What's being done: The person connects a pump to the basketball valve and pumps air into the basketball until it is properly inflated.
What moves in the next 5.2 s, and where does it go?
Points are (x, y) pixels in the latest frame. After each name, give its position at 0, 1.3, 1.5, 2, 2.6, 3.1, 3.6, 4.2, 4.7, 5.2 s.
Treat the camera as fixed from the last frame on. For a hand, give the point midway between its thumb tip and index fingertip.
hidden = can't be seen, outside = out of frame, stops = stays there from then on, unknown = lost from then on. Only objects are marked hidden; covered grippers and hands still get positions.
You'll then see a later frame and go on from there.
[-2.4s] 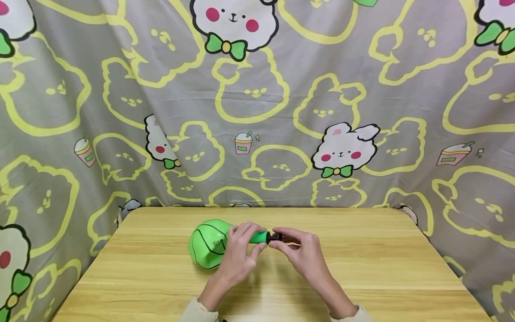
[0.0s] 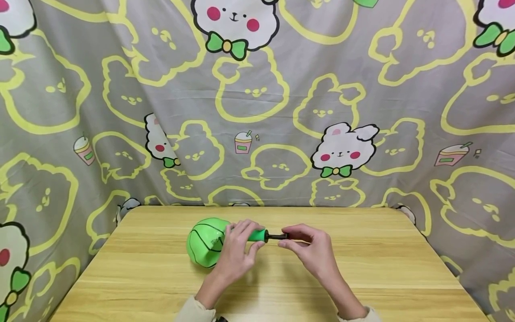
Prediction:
left hand: (266, 238) (263, 238) (262, 237) (262, 236) (263, 238) (267, 241) (269, 242) (262, 238) (257, 235) (257, 233)
right hand: (282, 239) (293, 243) (300, 242) (308, 240) (291, 240) (282, 240) (274, 242) (291, 243) (305, 242) (297, 236)

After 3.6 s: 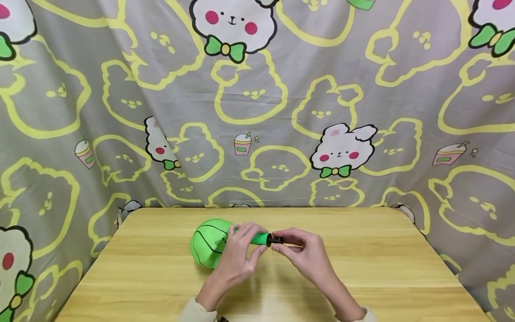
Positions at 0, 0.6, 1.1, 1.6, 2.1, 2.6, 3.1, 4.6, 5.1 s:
green and black hand pump: (263, 239) (260, 236) (256, 233) (254, 231) (258, 235) (263, 239) stops
left hand: (269, 243) (262, 239) (257, 236) (257, 233) (263, 238) (268, 241) stops
right hand: (274, 242) (291, 244) (304, 242) (297, 236) (285, 239) (277, 242) (280, 242) (305, 242) (291, 243)

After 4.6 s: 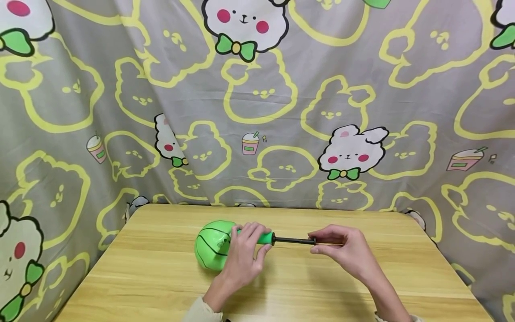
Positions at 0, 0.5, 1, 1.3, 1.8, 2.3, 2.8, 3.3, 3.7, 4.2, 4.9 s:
right hand: (311, 244) (297, 245) (287, 246) (286, 246) (296, 245) (311, 240) (314, 240) (303, 242) (296, 243) (287, 245) (292, 242)

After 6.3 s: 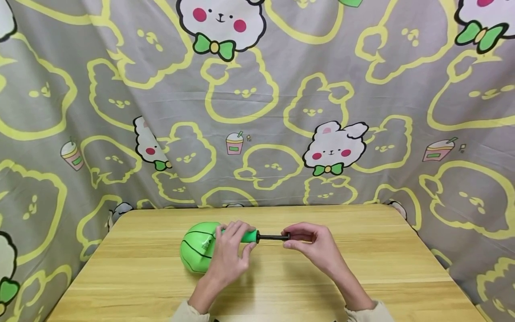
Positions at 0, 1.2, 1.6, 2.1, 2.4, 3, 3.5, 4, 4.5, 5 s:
right hand: (285, 240) (276, 242) (292, 239) (299, 237) (294, 237) (279, 241) (273, 243) (282, 241) (299, 234) (294, 237)

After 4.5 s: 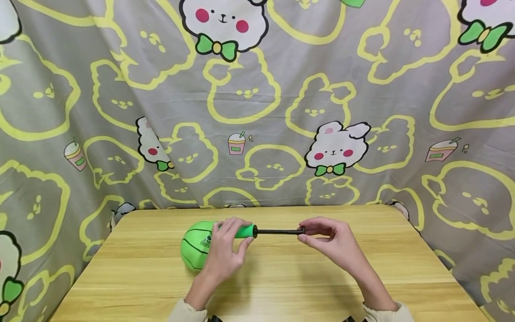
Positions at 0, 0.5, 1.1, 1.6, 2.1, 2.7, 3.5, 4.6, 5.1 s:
green and black hand pump: (252, 231) (253, 233) (260, 239) (262, 241) (258, 236) (252, 232) (256, 236) (263, 241) (255, 235)
left hand: (253, 233) (256, 235) (264, 242) (267, 244) (262, 239) (253, 235) (259, 238) (268, 244) (258, 238)
right hand: (301, 234) (296, 237) (281, 242) (276, 243) (284, 240) (301, 235) (290, 239) (276, 244) (289, 239)

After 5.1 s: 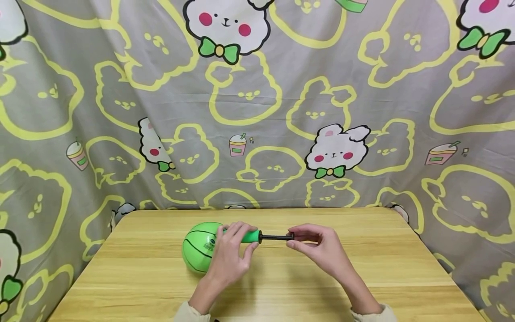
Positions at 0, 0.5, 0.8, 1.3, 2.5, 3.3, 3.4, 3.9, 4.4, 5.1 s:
left hand: (258, 239) (254, 236) (255, 237) (262, 241) (265, 243) (252, 236) (253, 236) (259, 240) (267, 246) (265, 243)
right hand: (289, 240) (301, 237) (301, 238) (289, 242) (280, 243) (299, 237) (298, 237) (289, 240) (280, 245) (284, 243)

